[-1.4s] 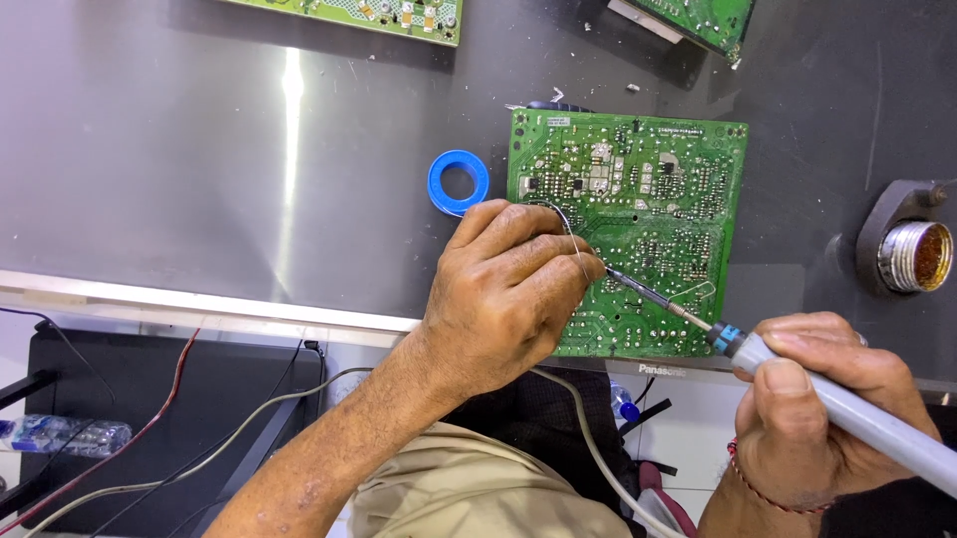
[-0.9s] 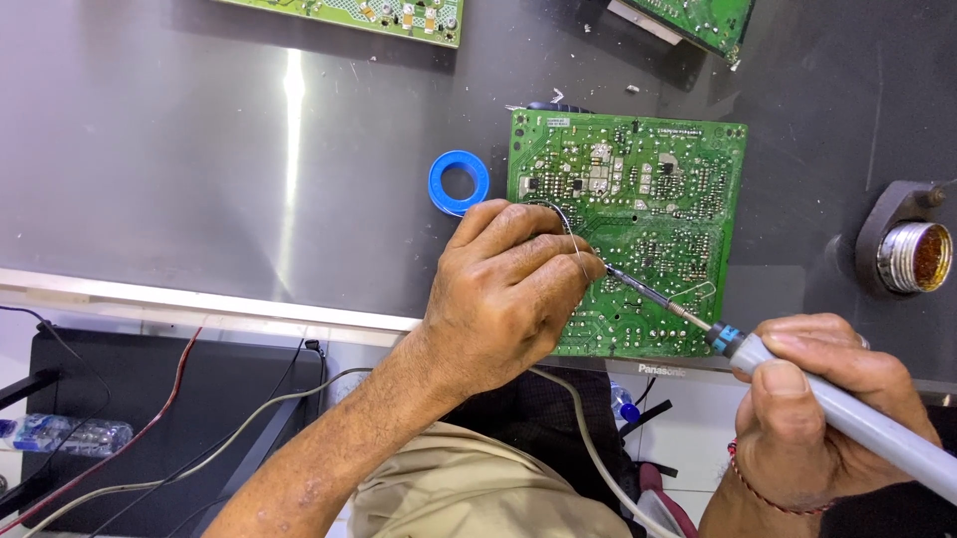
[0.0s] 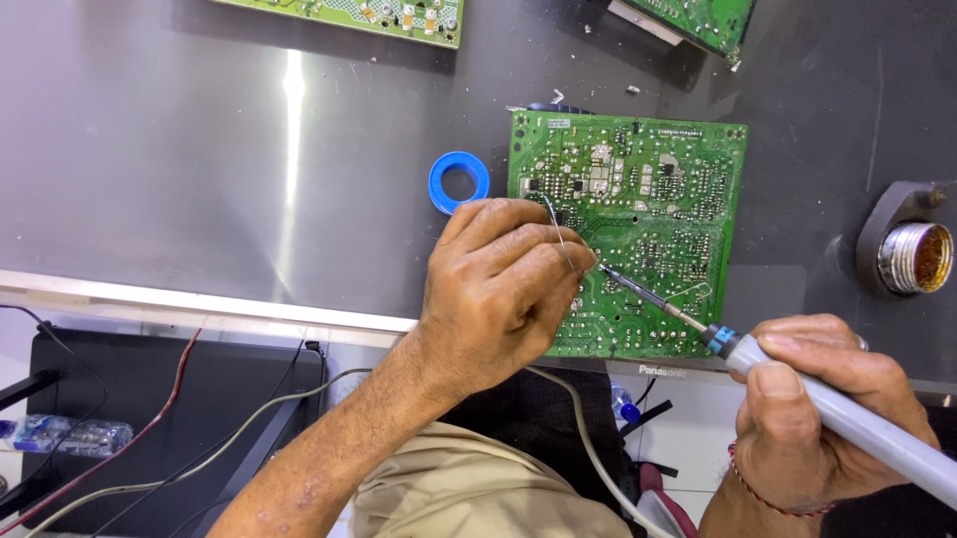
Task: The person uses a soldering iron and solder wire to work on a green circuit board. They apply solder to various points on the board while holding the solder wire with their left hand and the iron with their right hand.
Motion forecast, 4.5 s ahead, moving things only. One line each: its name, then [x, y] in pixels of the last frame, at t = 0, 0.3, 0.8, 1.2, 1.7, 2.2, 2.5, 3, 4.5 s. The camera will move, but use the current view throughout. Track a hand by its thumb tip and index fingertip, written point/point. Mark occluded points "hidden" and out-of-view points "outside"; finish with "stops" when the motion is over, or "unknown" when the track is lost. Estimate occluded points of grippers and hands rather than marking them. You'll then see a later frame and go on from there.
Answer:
grey soldering iron: [775, 372] [784, 378] [826, 365] [809, 382] [795, 386] [789, 386] [793, 392] [787, 386] [780, 387]
thin solder wire: [558, 229] [555, 226] [530, 227] [536, 227] [539, 228] [592, 236] [583, 234] [592, 228] [604, 225]
left hand: [575, 251]/[584, 266] [570, 252]/[584, 262] [568, 247]/[573, 258] [587, 250]/[580, 255] [586, 252]/[582, 249] [642, 281]/[640, 269] [627, 269]/[637, 264] [622, 264]/[635, 258] [639, 271]/[633, 263]
right hand: [770, 359]/[785, 353] [791, 376]/[796, 363] [849, 376]/[843, 357] [823, 383]/[824, 375] [800, 381]/[806, 368] [794, 383]/[804, 372] [798, 389]/[805, 378] [794, 383]/[802, 372] [782, 387]/[796, 374]

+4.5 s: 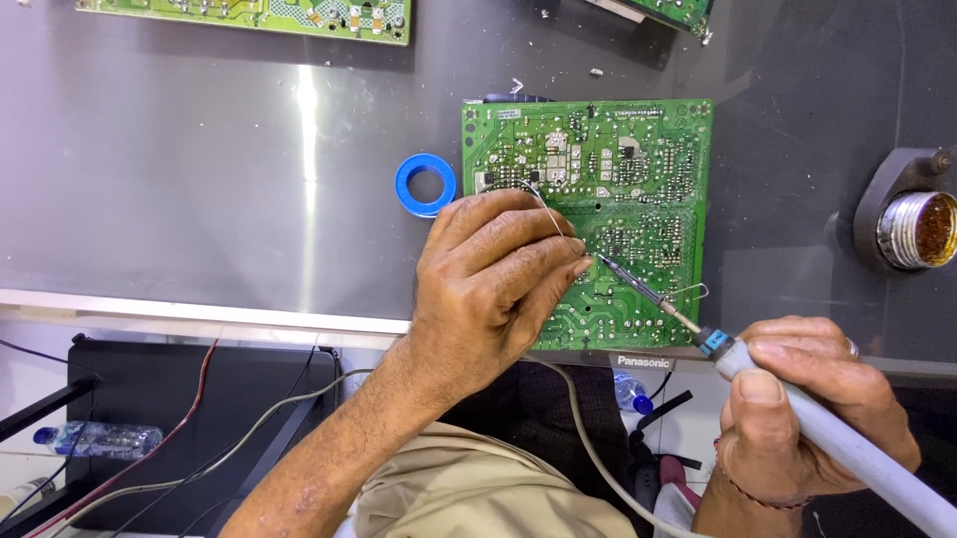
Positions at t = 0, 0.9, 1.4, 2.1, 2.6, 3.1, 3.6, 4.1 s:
left hand: [587, 260]/[582, 253] [587, 258]/[582, 247] [586, 261]/[584, 250] [582, 260]/[560, 289] [582, 260]/[571, 279] stops
right hand: [755, 375]/[774, 360] [751, 365]/[768, 349] [752, 365]/[767, 348] [752, 363]/[768, 347] [753, 365]/[769, 350] stops

